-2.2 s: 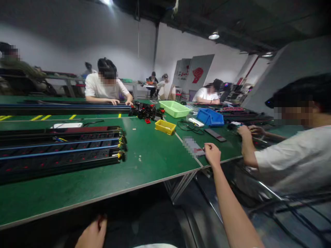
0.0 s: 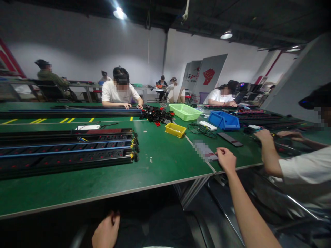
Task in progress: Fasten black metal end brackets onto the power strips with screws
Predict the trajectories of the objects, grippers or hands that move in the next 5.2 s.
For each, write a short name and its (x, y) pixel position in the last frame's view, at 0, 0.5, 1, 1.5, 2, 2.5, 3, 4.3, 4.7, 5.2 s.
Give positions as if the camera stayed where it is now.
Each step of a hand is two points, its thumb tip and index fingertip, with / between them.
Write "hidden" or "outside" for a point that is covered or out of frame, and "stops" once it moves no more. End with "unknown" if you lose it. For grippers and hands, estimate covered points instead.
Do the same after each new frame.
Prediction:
black metal end bracket: (136, 157) (136, 157) (136, 157) (136, 157) (136, 157) (137, 153) (140, 154) (151, 145) (150, 149) (153, 147)
left hand: (115, 214)/(116, 219) (116, 215)/(116, 220) (117, 215)/(117, 221) (124, 239)/(126, 228) (129, 151)/(129, 152) (132, 153)/(129, 155) (133, 152)/(132, 155) (131, 153)/(131, 155) stops
right hand: (218, 150)/(216, 150) (200, 148)/(212, 144) (199, 150)/(209, 142) (196, 144)/(201, 138) (143, 153)/(141, 150) (134, 162)/(133, 149) (137, 164)/(137, 149) (146, 154)/(146, 142) (146, 156)/(146, 146) (137, 157)/(139, 158)

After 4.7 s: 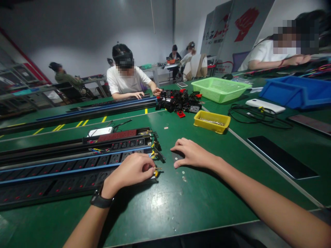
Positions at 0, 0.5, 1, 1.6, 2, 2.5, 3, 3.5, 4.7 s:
black metal end bracket: (162, 158) (162, 158) (162, 158) (162, 158) (162, 158) (161, 154) (161, 148) (170, 147) (173, 144)
left hand: (153, 169)/(154, 171) (151, 170)/(152, 172) (151, 170)/(151, 174) (151, 171)/(150, 174) (144, 166)/(144, 169) (149, 156)/(154, 156) (149, 146)/(149, 150) (149, 149)/(151, 153) (153, 153)/(150, 157)
right hand: (174, 169)/(171, 151) (162, 174)/(165, 174) (161, 170)/(165, 172) (160, 170)/(161, 174) (163, 158)/(165, 158) (166, 156)/(170, 161) (169, 154)/(172, 159) (175, 149)/(178, 153) (180, 141)/(181, 144)

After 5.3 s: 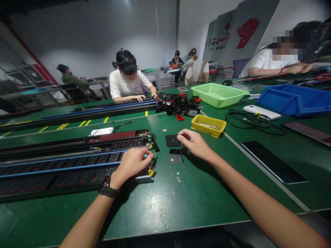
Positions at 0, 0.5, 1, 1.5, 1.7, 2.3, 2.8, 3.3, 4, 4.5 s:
black metal end bracket: (173, 141) (177, 151) (175, 151) (176, 154) (178, 154) stops
left hand: (152, 154)/(148, 158) (151, 154)/(148, 156) (151, 155)/(151, 156) (150, 155)/(149, 158) (150, 155)/(149, 157) (151, 155)/(148, 157) (148, 155)/(146, 158) (150, 154)/(145, 162) (147, 153)/(144, 155) (145, 152)/(142, 156)
right hand: (178, 137)/(178, 140) (177, 144)/(175, 146) (179, 149)/(176, 146) (185, 155)/(173, 145) (186, 156)/(175, 146) (183, 158)/(180, 149) (182, 143)/(183, 139) stops

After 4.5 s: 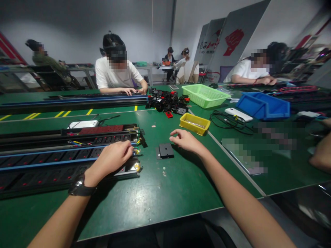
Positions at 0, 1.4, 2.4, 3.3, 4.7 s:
black metal end bracket: (143, 143) hidden (145, 145) (146, 138) (164, 131)
left hand: (132, 148)/(128, 152) (133, 148)/(131, 153) (127, 145)/(128, 150) (126, 143)/(124, 148) (137, 139)/(140, 138)
right hand: (171, 139)/(171, 137) (134, 151)/(134, 150) (141, 149)/(139, 148) (148, 140)/(150, 144) (167, 134)/(168, 137)

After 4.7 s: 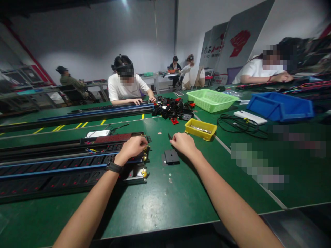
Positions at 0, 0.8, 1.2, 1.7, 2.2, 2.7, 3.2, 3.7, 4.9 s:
left hand: (145, 145)/(147, 145) (146, 143)/(144, 147) (145, 142)/(143, 147) (145, 145)/(144, 147) (145, 144)/(144, 147) (143, 145)/(142, 148) (144, 145)/(145, 146) (144, 145)/(144, 147) (139, 140)/(142, 145)
right hand: (173, 141)/(174, 143) (171, 144)/(172, 143) (170, 146)/(172, 144) (169, 146)/(171, 145) (169, 145)/(171, 145) (156, 151)/(152, 147) (154, 152)/(150, 146) (145, 147)/(147, 147) (142, 137)/(142, 137)

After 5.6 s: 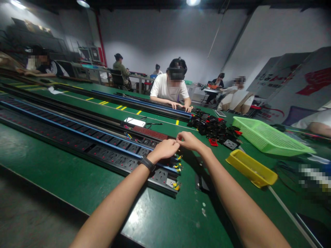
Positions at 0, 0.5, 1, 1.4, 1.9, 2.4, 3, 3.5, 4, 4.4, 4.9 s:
black metal end bracket: hidden hidden (181, 147) (181, 146) (183, 145) (183, 145) (192, 149) (211, 156) stops
right hand: (178, 141)/(177, 143) (178, 142)/(174, 142) (177, 140)/(172, 141) (177, 134)/(173, 132) (186, 141)/(177, 141) (186, 145)/(176, 142) (197, 145)/(190, 145) (214, 155)/(208, 154) (216, 157)/(210, 156) stops

